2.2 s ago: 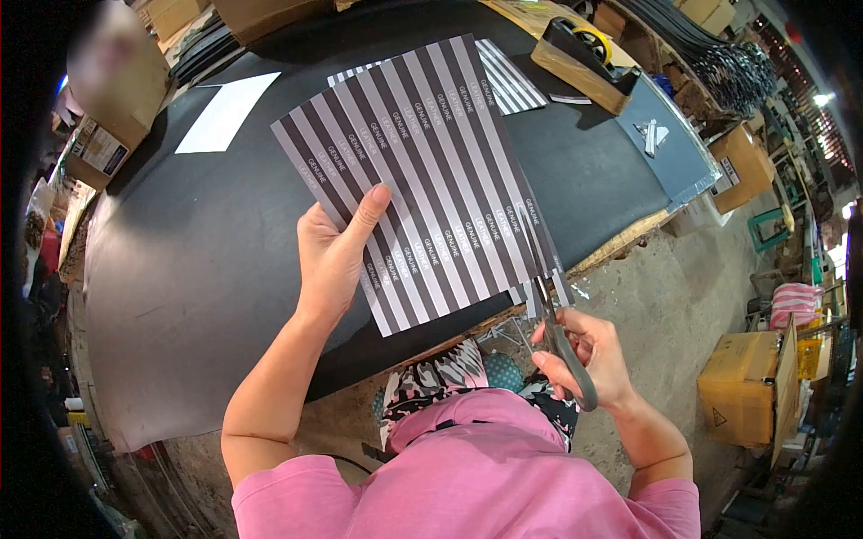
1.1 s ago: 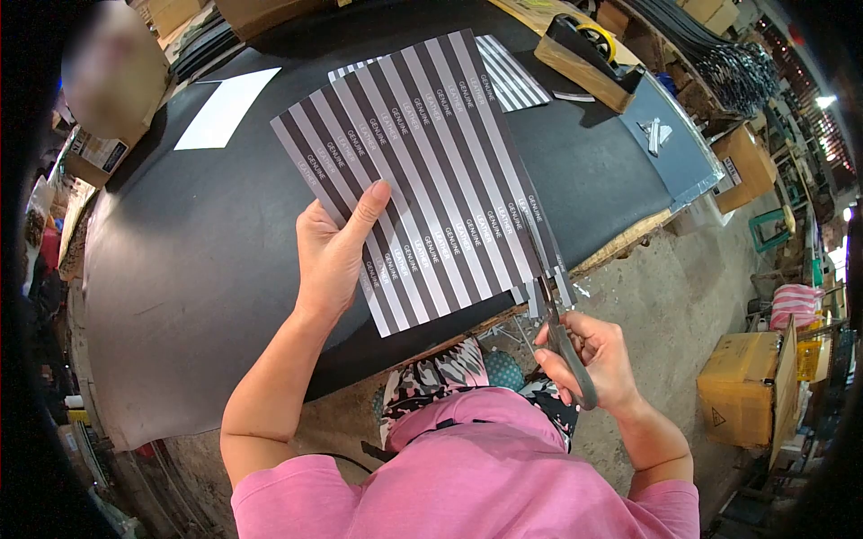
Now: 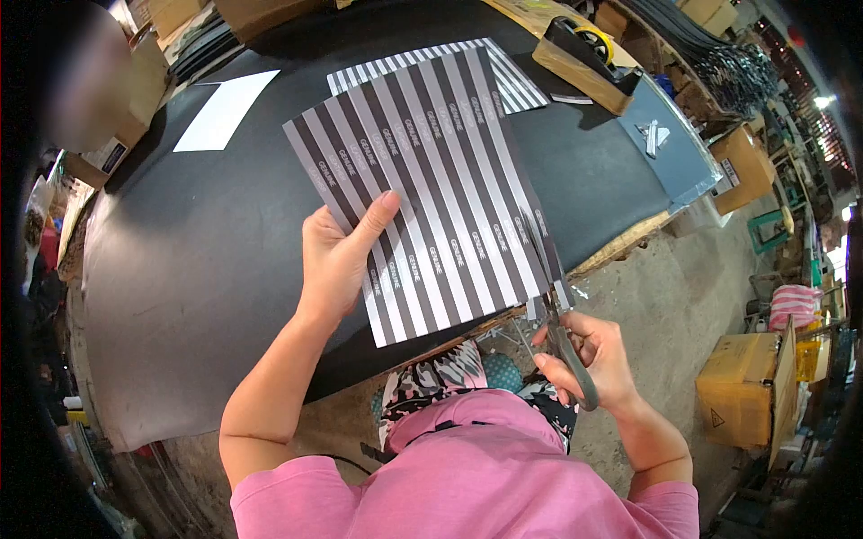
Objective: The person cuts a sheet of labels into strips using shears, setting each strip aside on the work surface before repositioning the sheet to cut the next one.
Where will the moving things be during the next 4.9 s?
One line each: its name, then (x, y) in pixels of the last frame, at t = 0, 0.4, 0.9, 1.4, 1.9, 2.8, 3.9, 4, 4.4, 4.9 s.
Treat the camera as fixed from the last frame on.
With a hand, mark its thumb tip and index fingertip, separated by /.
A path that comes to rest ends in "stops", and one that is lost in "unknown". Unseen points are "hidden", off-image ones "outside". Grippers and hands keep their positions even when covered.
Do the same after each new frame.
black and grey striped label sheet: (425, 193) (438, 201) (437, 202) (436, 202) (436, 202) (436, 204) (431, 202) (431, 202) (439, 210) (463, 235)
large black-handled shears: (552, 307) (556, 297) (556, 299) (555, 301) (556, 307) (556, 307) (557, 288) (557, 287) (558, 287) (568, 279)
left hand: (393, 202)/(395, 204) (404, 207)/(409, 208) (402, 208)/(408, 211) (403, 209)/(409, 214) (405, 209)/(410, 211) (404, 210)/(409, 215) (401, 207)/(404, 208) (401, 207)/(404, 208) (406, 209)/(409, 210) (435, 233)/(437, 227)
right hand: (540, 359)/(542, 347) (536, 344)/(541, 326) unknown

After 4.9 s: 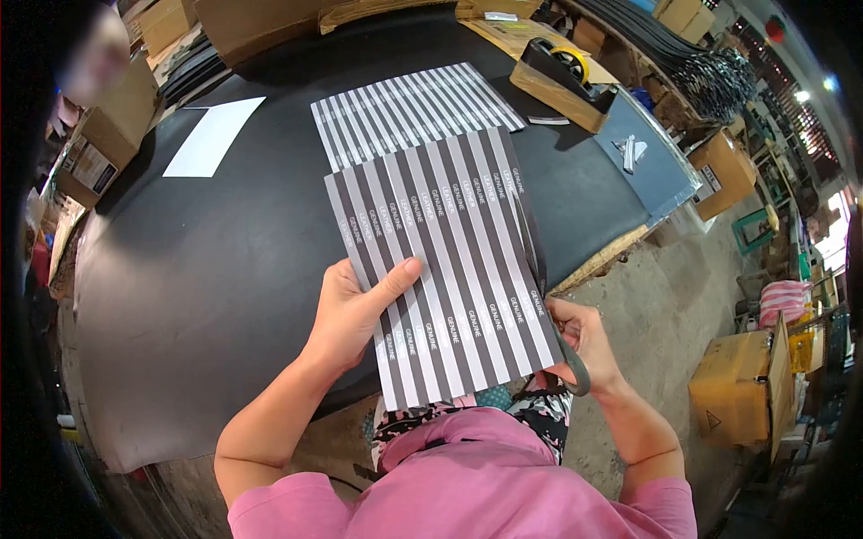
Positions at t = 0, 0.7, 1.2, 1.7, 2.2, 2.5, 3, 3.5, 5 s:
large black-handled shears: (545, 299) (551, 287) (552, 284) (550, 278) (547, 273) (545, 271) (544, 270) (543, 266) (527, 234)
right hand: (528, 355)/(525, 323) (531, 354)/(532, 312) (530, 354)/(533, 311) (531, 354)/(533, 315) (530, 350)/(530, 313) (529, 348)/(530, 318) (530, 345)/(529, 317) (533, 341)/(531, 318) (514, 316)/(516, 289)

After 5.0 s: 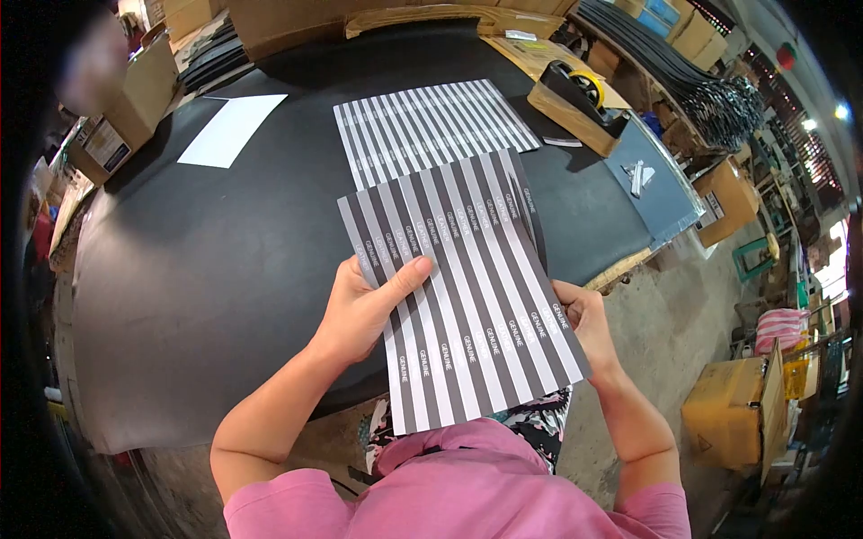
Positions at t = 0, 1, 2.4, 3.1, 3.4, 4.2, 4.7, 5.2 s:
large black-handled shears: (541, 249) (529, 234) (514, 210) (507, 207) (502, 206) (501, 211) (510, 228) (539, 272)
right hand: (523, 327)/(526, 301) (523, 317)/(522, 291) (524, 318)/(519, 298) (509, 286)/(508, 272) (507, 287)/(503, 272) (506, 290)/(504, 274) (509, 286)/(505, 277) (520, 312)/(515, 298)

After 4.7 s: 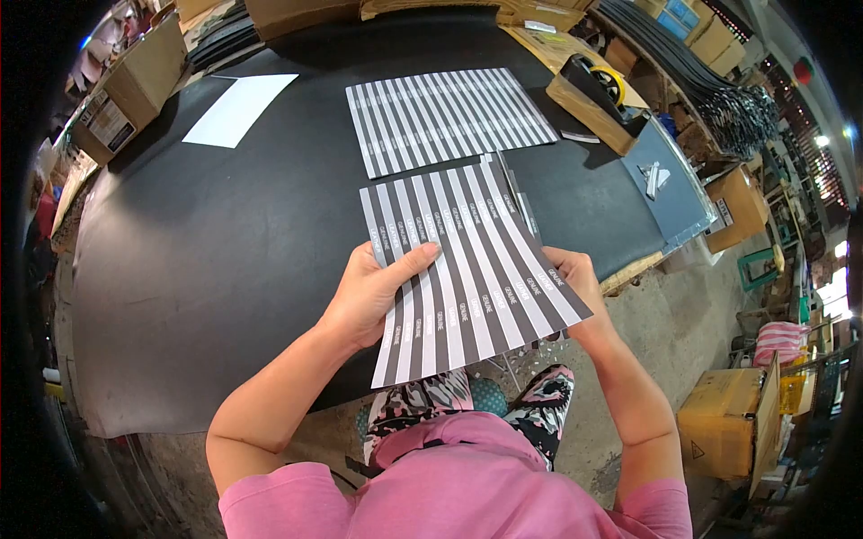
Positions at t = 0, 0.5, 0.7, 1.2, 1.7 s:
black and grey striped label sheet: (458, 265) (460, 269) (473, 261) (448, 219) (421, 176)
large black-handled shears: (527, 224) (556, 272) (573, 267) (568, 333) (536, 375)
right hand: (523, 283)/(519, 274) (535, 312)/(529, 297) (548, 313)/(540, 284) (537, 373)/(551, 339) (507, 412)/(531, 371)

